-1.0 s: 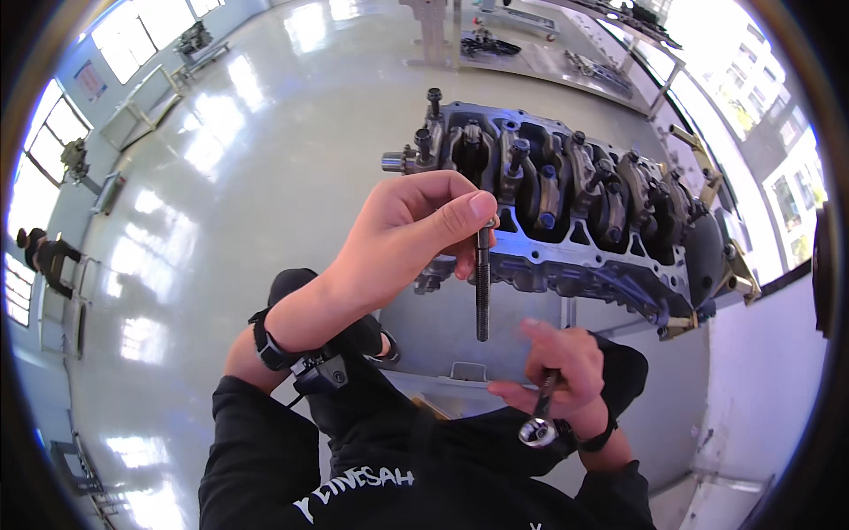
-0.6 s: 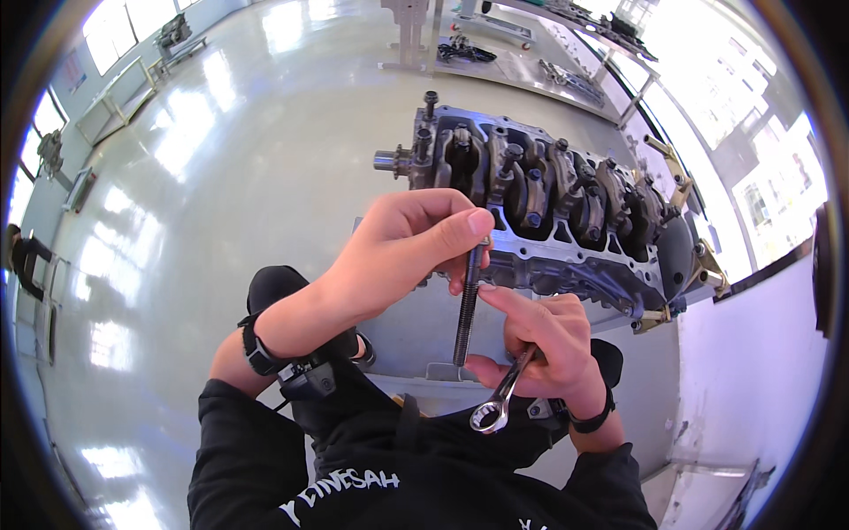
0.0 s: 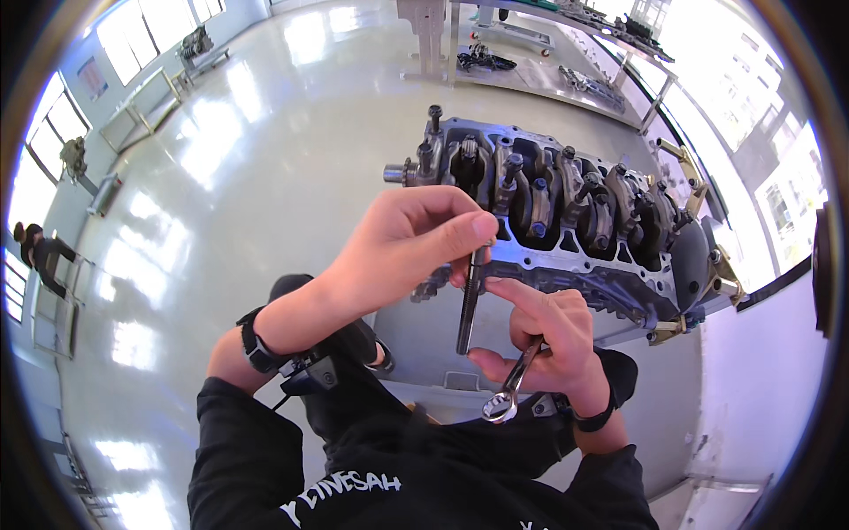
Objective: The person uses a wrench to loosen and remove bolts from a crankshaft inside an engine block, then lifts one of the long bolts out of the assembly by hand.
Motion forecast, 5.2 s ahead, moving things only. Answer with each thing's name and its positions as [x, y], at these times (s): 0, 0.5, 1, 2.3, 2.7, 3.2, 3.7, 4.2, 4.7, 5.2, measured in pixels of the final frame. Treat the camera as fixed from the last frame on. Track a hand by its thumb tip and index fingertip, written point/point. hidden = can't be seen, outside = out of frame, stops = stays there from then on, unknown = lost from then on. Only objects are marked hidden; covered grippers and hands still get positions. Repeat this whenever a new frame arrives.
long dark metal bolt: [471, 294] [508, 118] [503, 111] [515, 145] hidden hidden hidden [518, 127] [510, 134] [507, 136]
silver ring wrench: [523, 366] [449, 356] [434, 356] [616, 112] [558, 108] [564, 112] [637, 166] [613, 145] [591, 147] [587, 157]
left hand: [493, 215]/[491, 244] [513, 55]/[503, 73] [515, 70]/[504, 77] [524, 112]/[513, 123] [527, 130]/[528, 130] [523, 137]/[530, 133] [532, 135]/[527, 128] [512, 131]/[530, 128] [521, 141]/[514, 140] [519, 146]/[513, 137]
right hand: [479, 349]/[495, 276] [440, 364]/[432, 313] [426, 364]/[421, 319] [579, 150]/[566, 136] [544, 129]/[545, 140] [553, 112]/[558, 133] [622, 156]/[650, 180] [592, 140]/[622, 156] [577, 157]/[601, 159] [572, 163]/[592, 164]

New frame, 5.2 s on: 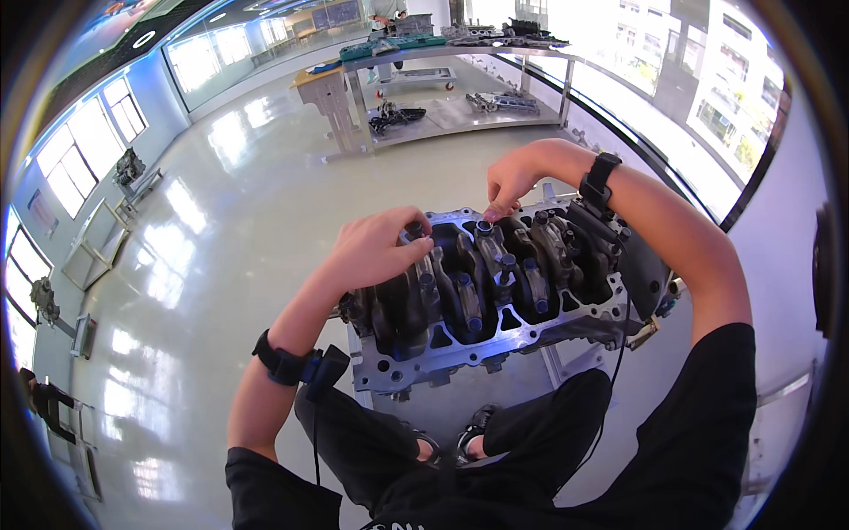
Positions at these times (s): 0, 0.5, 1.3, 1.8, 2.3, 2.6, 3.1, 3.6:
silver ring wrench: [504, 209] [515, 206] [523, 211] [514, 207] [517, 207] [525, 207] [515, 178] [544, 221]
right hand: [490, 226]/[513, 211] [491, 221]/[522, 213] [492, 220]/[523, 223] [495, 224]/[527, 213] [508, 226]/[526, 219] [521, 218]/[509, 217] [528, 181]/[526, 183] [531, 220]/[547, 234]

